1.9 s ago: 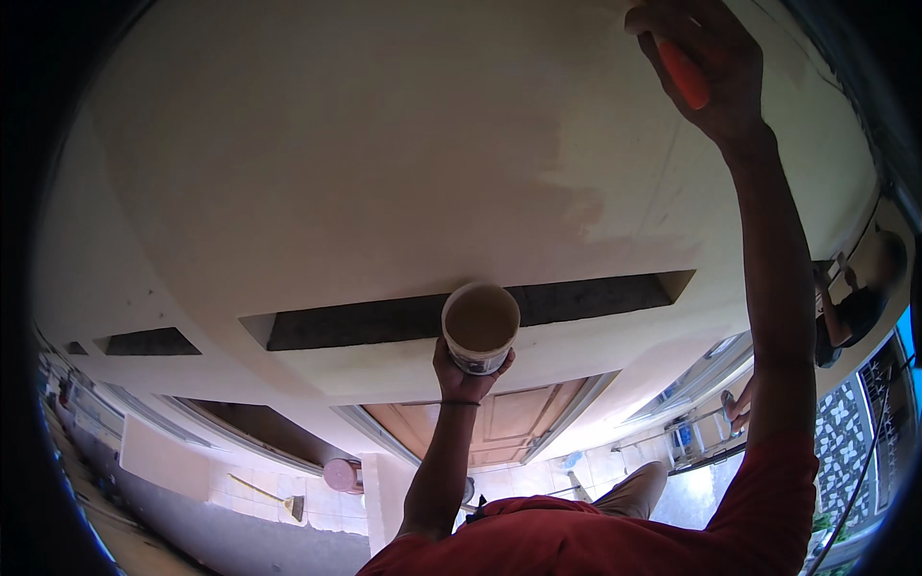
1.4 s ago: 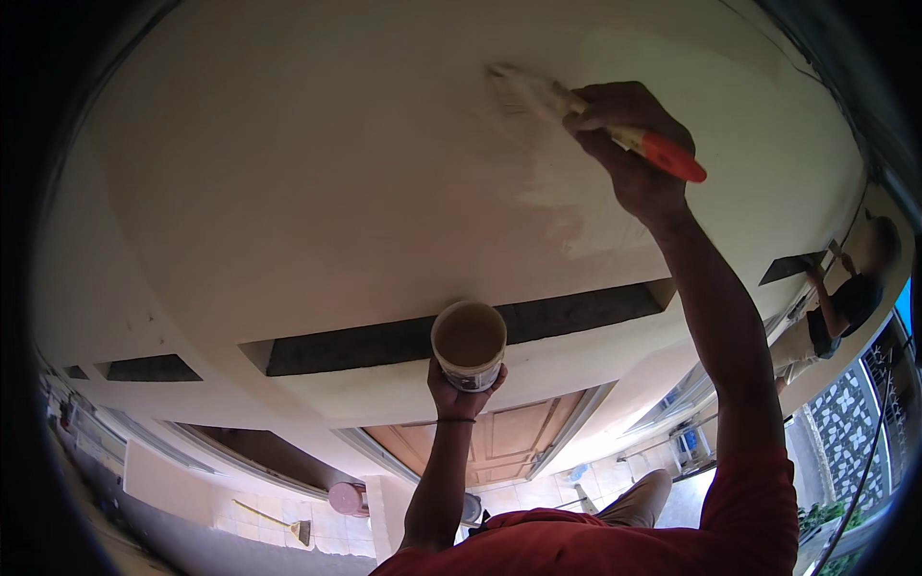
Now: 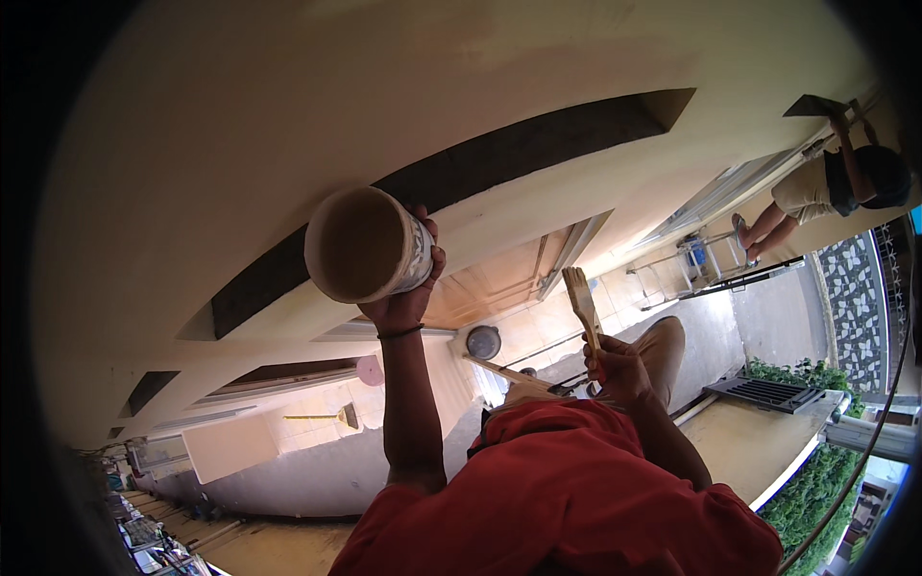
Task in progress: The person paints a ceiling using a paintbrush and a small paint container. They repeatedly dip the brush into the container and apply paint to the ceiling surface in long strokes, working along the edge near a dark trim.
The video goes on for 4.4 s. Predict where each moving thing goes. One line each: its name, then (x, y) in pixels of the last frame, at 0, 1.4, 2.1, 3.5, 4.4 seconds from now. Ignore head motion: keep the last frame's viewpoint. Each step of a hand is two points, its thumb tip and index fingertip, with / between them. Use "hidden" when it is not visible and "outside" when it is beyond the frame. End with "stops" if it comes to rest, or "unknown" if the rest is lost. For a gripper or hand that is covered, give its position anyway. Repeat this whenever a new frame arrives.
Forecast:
paintbrush with red-tipped handle: (589, 323) (460, 336) (441, 362) (451, 359) (460, 378)
small white paint container: (369, 246) (431, 394) (418, 419) (455, 406) (473, 421)
left hand: (336, 255)/(388, 206) (434, 380)/(452, 330) (404, 389)/(436, 350) (417, 376)/(460, 354) (433, 409)/(464, 373)
right hand: (600, 348)/(587, 340) (502, 267)/(501, 243) (510, 177)/(487, 108) (595, 126)/(579, 91) (554, 130)/(552, 109)

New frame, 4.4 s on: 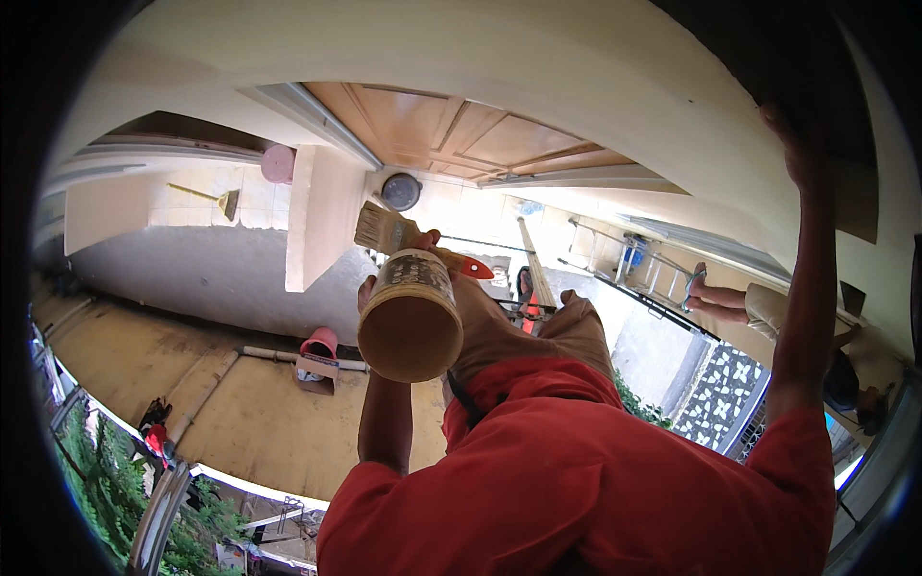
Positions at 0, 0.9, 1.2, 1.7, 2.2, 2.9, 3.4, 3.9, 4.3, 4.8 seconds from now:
paintbrush with red-tipped handle: (424, 246) (584, 333) (601, 333) (582, 338) (572, 327) (553, 322) (579, 323) (631, 340) (666, 367) (691, 384)
small white paint container: (411, 317) (550, 405) (565, 392) (552, 385) (538, 369) (527, 355) (547, 366) (594, 400) (641, 442) (676, 468)
left hand: (364, 273)/(427, 240) (552, 366)/(585, 307) (576, 353)/(601, 301) (557, 350)/(582, 302) (534, 355)/(562, 307) (510, 340)/(544, 294) (532, 342)/(563, 289) (599, 373)/(627, 300) (644, 411)/(664, 336) (673, 427)/(696, 353)
right hand: (758, 109)/(761, 91) (731, 64)/(731, 2) unknown

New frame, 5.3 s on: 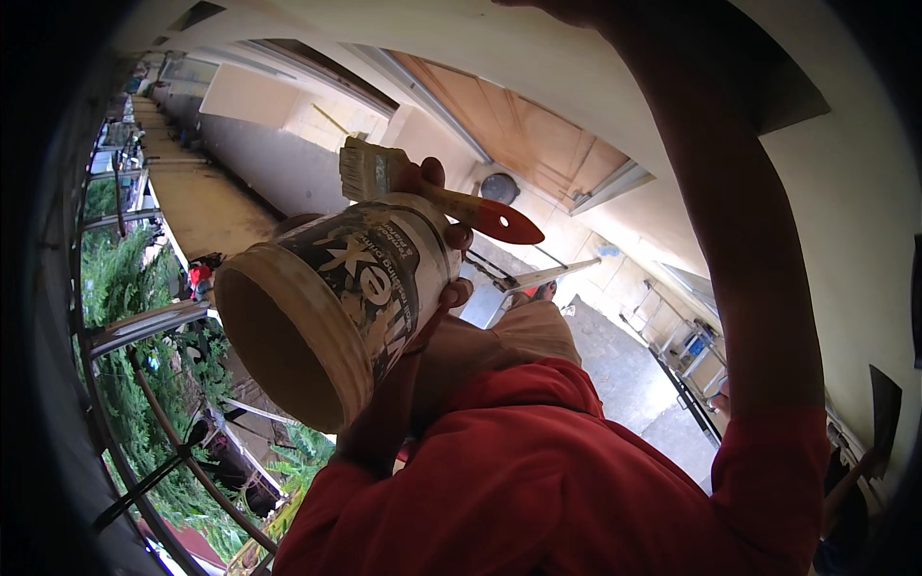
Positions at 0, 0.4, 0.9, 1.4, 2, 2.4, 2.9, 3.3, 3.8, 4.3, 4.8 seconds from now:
paintbrush with red-tipped handle: (435, 193) (420, 159) (415, 156) (431, 144) (475, 177) (499, 185) (540, 198) (587, 147) (648, 246) (784, 204) (570, 247)
small white paint container: (337, 308) (322, 275) (324, 245) (375, 204) (404, 192) (414, 188) (438, 193) (449, 192) (471, 185) (479, 187) (509, 185)
left hand: (356, 206)/(427, 149) (311, 154)/(403, 95) (297, 179)/(408, 111) (339, 174)/(416, 125) (359, 184)/(427, 143) (378, 151)/(464, 123) (413, 147)/(510, 129) (431, 196)/(515, 169) (444, 169)/(526, 156) (435, 216)/(508, 154) (427, 162)/(492, 142)
right hand: outside outside outside outside (539, 94)/(554, 47) (577, 237)/(588, 237) (542, 200)/(535, 174) (618, 172)/(601, 156) (709, 262)/(673, 248) (828, 244)/(812, 216) (547, 258)/(591, 205)

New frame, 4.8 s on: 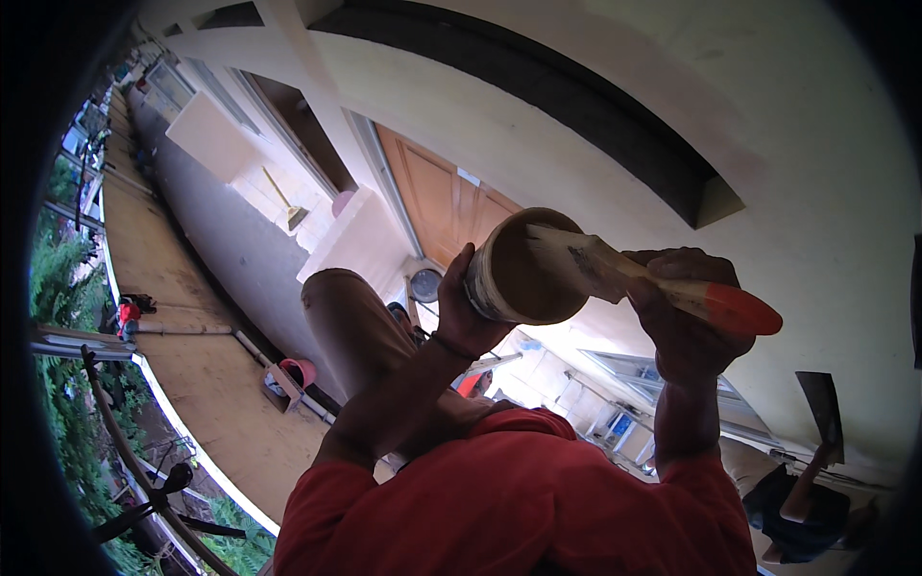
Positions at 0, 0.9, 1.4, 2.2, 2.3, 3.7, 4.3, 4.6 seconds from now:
paintbrush with red-tipped handle: (645, 281) (593, 266) (595, 267) (628, 277) (625, 278) (631, 260) (616, 256) (628, 255)
right hand: (629, 290)/(658, 261) (565, 274)/(576, 251) (571, 274)/(585, 251) (629, 284)/(653, 259) (627, 286)/(651, 261) (613, 266)/(631, 248) stops

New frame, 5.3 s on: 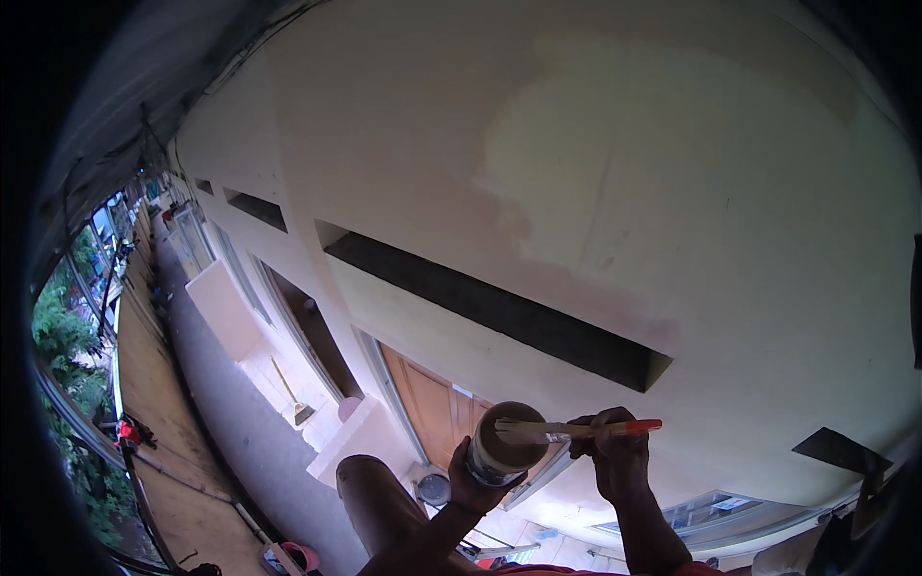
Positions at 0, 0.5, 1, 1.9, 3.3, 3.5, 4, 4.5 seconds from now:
paintbrush with red-tipped handle: (576, 431) (569, 445) (574, 443) (891, 186) hidden hidden hidden hidden
small white paint container: (507, 444) (503, 442) (500, 447) (485, 436) (488, 439) (489, 438) (487, 436) (480, 432)
left hand: (483, 461)/(502, 427) (496, 455)/(502, 427) (479, 456)/(501, 432) (457, 433)/(496, 426) (458, 434)/(497, 426) (458, 434)/(498, 427) (456, 430)/(498, 425) (453, 427)/(493, 421)
right hand: (596, 430)/(595, 424) (583, 446)/(584, 438) (601, 436)/(590, 433) (896, 188)/(897, 180) unknown

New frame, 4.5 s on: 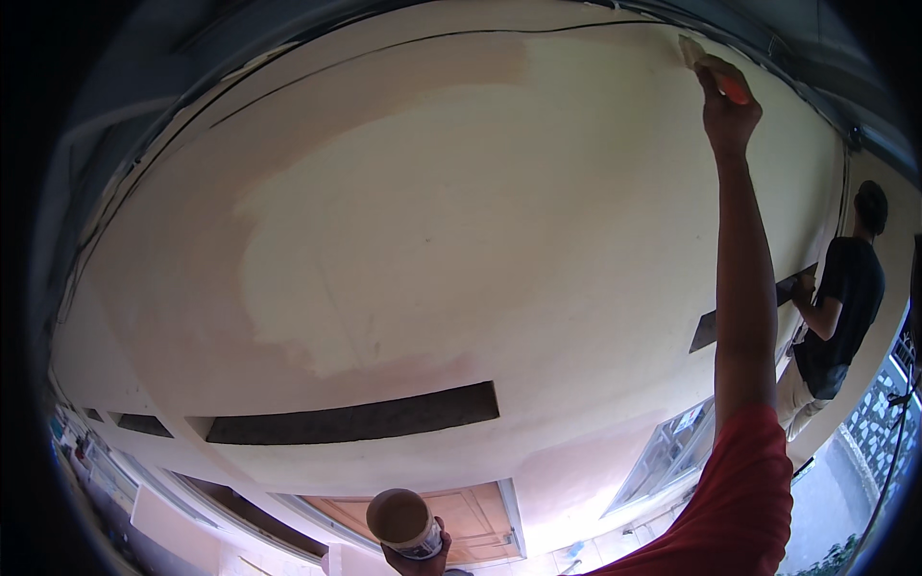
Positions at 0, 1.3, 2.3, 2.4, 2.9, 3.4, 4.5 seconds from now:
paintbrush with red-tipped handle: (713, 72) (585, 59) (688, 64) (686, 59) (606, 60) (702, 84) (464, 117)
left hand: (379, 531)/(407, 509) (378, 532)/(409, 509) (429, 529)/(402, 510) (438, 527)/(402, 510) (382, 527)/(404, 506) (442, 526)/(408, 509) (377, 529)/(405, 505)
right hand: (702, 65)/(707, 59) (589, 56)/(579, 44) (689, 61)/(681, 53) (689, 58)/(680, 48) (611, 56)/(603, 49) (688, 77)/(690, 72) (477, 112)/(463, 105)

